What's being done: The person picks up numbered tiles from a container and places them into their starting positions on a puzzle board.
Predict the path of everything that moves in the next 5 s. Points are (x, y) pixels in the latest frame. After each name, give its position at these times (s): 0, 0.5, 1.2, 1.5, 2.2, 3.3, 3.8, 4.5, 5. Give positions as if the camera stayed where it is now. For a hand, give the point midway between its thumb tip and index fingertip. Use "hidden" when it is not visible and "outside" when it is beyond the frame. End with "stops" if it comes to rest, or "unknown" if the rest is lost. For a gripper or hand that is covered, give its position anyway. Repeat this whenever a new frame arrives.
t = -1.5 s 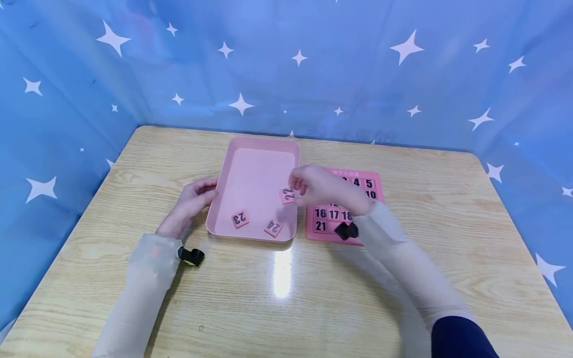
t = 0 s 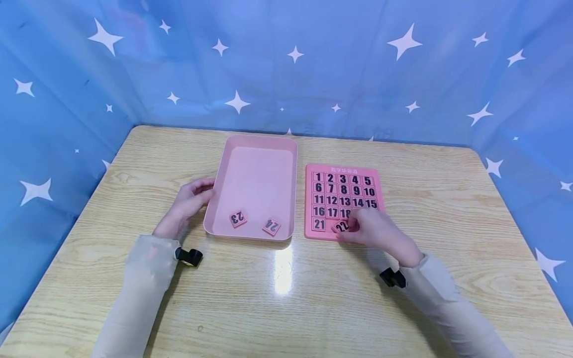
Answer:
pink number 23 tile: (237, 218) (237, 218) (237, 218) (237, 218) (238, 218) (246, 211) (291, 204) (346, 225) (353, 232)
right hand: (353, 236) (348, 236) (332, 217) (286, 206) (251, 213) (255, 214) (300, 206) (357, 229) (365, 237)

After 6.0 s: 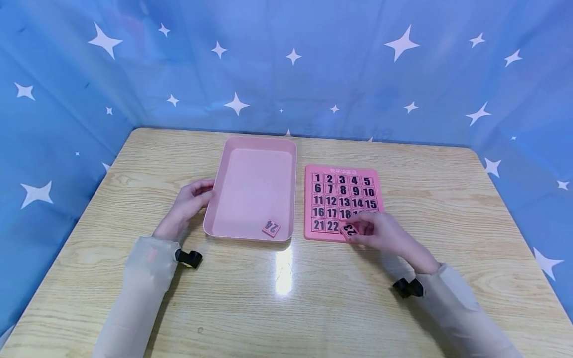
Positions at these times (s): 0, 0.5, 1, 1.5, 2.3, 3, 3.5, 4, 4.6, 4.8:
pink number 24 tile: (270, 228) (270, 228) (270, 228) (270, 228) (270, 228) (271, 223) (302, 209) (348, 216) (366, 231) (366, 231)
right hand: (356, 233) (360, 236) (360, 236) (359, 225) (280, 227) (280, 226) (309, 212) (356, 221) (376, 238) (376, 238)

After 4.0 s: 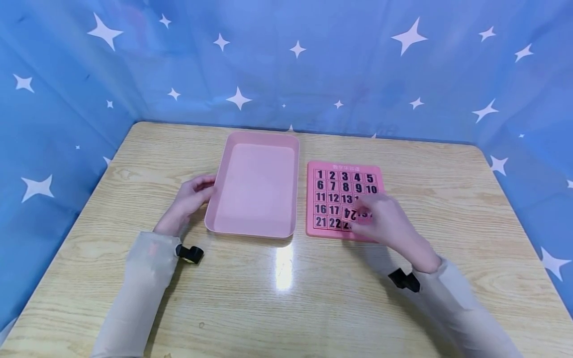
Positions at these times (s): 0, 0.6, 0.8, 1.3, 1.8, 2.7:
pink number 24 tile: (350, 214) (368, 229) (368, 229) (366, 228) stops
right hand: (359, 219) (378, 236) (378, 236) (376, 234) (374, 232) (378, 233)

